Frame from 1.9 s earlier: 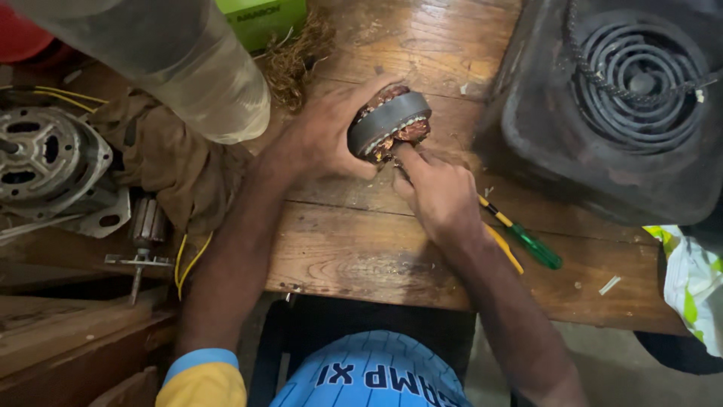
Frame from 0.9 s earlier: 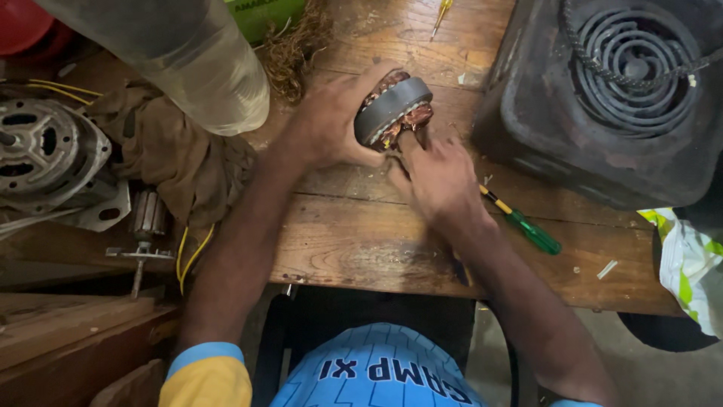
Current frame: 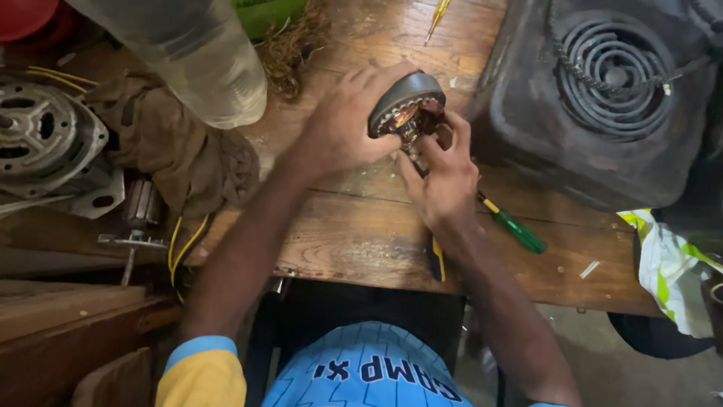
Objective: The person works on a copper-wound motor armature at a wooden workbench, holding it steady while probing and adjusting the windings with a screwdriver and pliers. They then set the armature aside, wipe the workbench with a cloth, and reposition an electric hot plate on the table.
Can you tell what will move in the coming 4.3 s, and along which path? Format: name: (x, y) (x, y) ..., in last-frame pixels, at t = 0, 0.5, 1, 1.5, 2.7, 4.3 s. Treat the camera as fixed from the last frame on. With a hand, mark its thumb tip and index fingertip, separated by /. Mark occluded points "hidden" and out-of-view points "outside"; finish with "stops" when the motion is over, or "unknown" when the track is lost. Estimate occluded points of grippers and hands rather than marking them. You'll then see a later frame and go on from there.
copper-wound motor armature: (408, 107) (420, 112) (408, 121) (410, 118) (395, 108) (368, 99)
left hand: (398, 139)/(410, 62) (418, 124)/(431, 74) (404, 141)/(410, 84) (408, 139)/(411, 80) (380, 132)/(390, 67) (364, 108)/(362, 70)
right hand: (399, 156)/(410, 131) (404, 166)/(410, 170) (397, 171)/(401, 161) (394, 161)/(403, 140) (506, 223)/(512, 211) (567, 224)/(575, 212)

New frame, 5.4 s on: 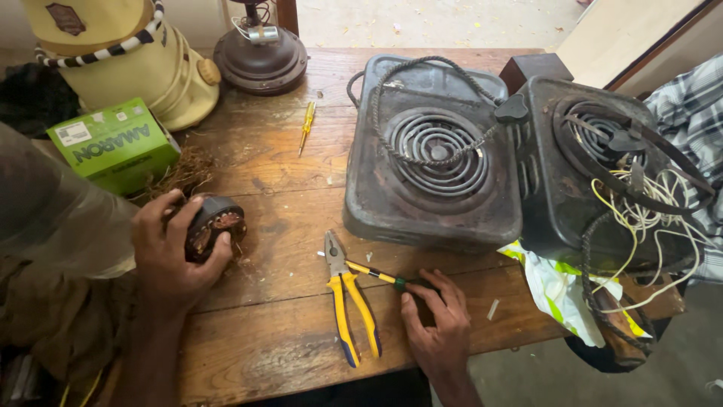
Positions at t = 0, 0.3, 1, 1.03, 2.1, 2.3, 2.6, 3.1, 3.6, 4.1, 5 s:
copper-wound motor armature: (214, 228) (193, 236) (183, 239) (182, 241) (172, 238) stops
electric hot plate with tangled white wires: (610, 167) (610, 167) (610, 167) (610, 167) (599, 183) (599, 182) (607, 184) (704, 229) outside outside outside
left hand: (222, 236)/(197, 200) (204, 244)/(174, 218) (222, 262)/(202, 239) (227, 265)/(206, 242) (434, 389)/(452, 366) (479, 394)/(506, 371) (522, 401)/(551, 378) (491, 399)/(519, 375) (510, 383)/(522, 354) outside outside
right hand: (407, 297)/(412, 285) (408, 304)/(412, 292) outside outside (716, 224)/(674, 219) (711, 230)/(678, 221) (708, 233)/(680, 213) outside outside outside outside

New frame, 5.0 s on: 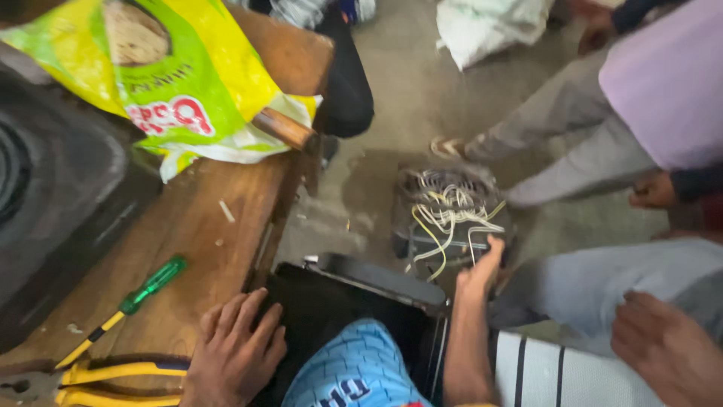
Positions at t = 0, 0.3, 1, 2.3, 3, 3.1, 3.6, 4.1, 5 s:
electric hot plate with tangled white wires: (450, 215) (450, 202) (447, 202) (440, 210) (409, 224) (406, 225) (450, 195) (570, 173) (589, 182)
left hand: (281, 329)/(276, 304) (279, 331)/(273, 305) (279, 338)/(273, 312) (354, 305)/(332, 233) (287, 397)/(301, 346) (271, 388)/(283, 344) outside/(276, 366) outside/(278, 380) outside/(281, 381)
right hand: (494, 235)/(505, 244) (495, 231)/(508, 241) (493, 228)/(507, 243) (485, 226)/(500, 238) (461, 227)/(477, 232) (457, 228)/(477, 237) (510, 244)/(502, 224) (643, 266)/(636, 241) (672, 294)/(669, 282)

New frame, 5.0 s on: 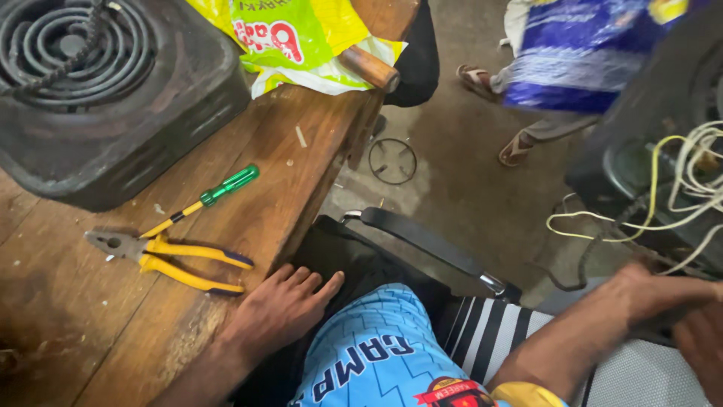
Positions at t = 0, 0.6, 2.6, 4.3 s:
electric hot plate with tangled white wires: (667, 147) outside hidden hidden
yellow-green plastic flour bag: (296, 40) (296, 40) (296, 40) outside
left hand: (317, 305)/(336, 274) (314, 311)/(333, 273) (333, 269)/(347, 236) outside
right hand: outside outside (524, 144)/(564, 108) (414, 26)/(387, 36)

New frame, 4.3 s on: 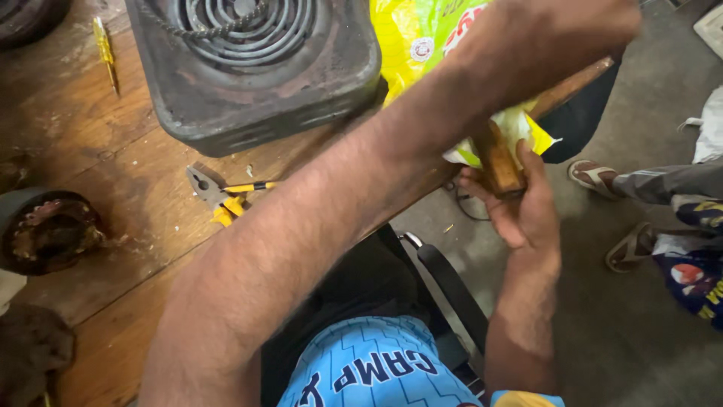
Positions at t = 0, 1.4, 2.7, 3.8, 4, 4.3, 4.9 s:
copper-wound motor armature: (47, 231) (85, 188) (125, 153) (127, 157) (125, 155) (132, 163) (134, 169)
green-handled screwdriver: (260, 187) (260, 187) (260, 187) (260, 187) (260, 187) (260, 187) (241, 164)
yellow-green plastic flour bag: (435, 45) (327, 109) stops
left hand: (592, 21)/(600, 22) outside outside outside outside outside outside
right hand: (530, 145)/(498, 133) (428, 151)/(451, 129) (22, 225)/outside (8, 225)/(13, 216) (18, 210)/(27, 208) (35, 210)/(42, 203) (190, 180)/(192, 155)

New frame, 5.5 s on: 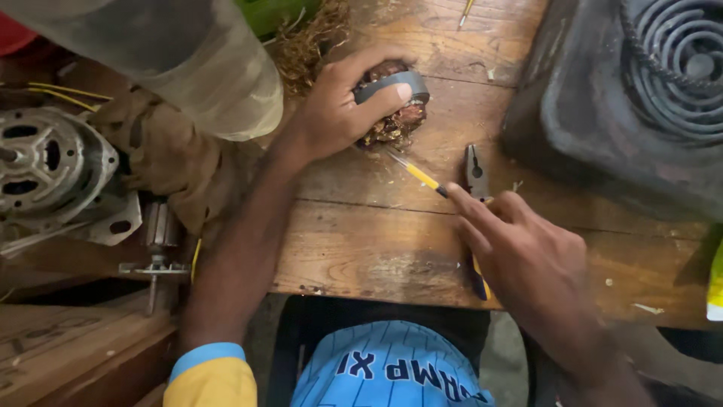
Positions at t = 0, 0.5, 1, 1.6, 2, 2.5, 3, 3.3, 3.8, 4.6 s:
copper-wound motor armature: (391, 102) (384, 94) (394, 106) (386, 97) (390, 102) (399, 113) (405, 110) (411, 114) (408, 109) (402, 104)
green-handled screwdriver: (448, 194) (453, 192) (447, 211) (447, 211) (447, 211) (447, 211) (447, 211) (464, 215) (467, 210) (448, 201)
brown cloth rag: (169, 158) (169, 158) (169, 158) (169, 158) (152, 143) (167, 158) (193, 173) stops
left hand: (404, 94)/(408, 58) (399, 91)/(401, 52) (405, 97)/(413, 63) (403, 88)/(397, 55) (404, 90)/(400, 58) (409, 97)/(410, 67) (410, 94)/(415, 70) (418, 98)/(422, 72) (417, 94)/(418, 68) (411, 88)/(415, 63)
right hand: (461, 232)/(452, 190) (446, 206)/(447, 171) (611, 197)/(526, 208) (175, 199)/(161, 158) (183, 190)/(167, 173) (197, 199)/(194, 197) (366, 250)/(374, 227) (470, 240)/(473, 211) (472, 240)/(472, 202) (455, 233)/(446, 195)

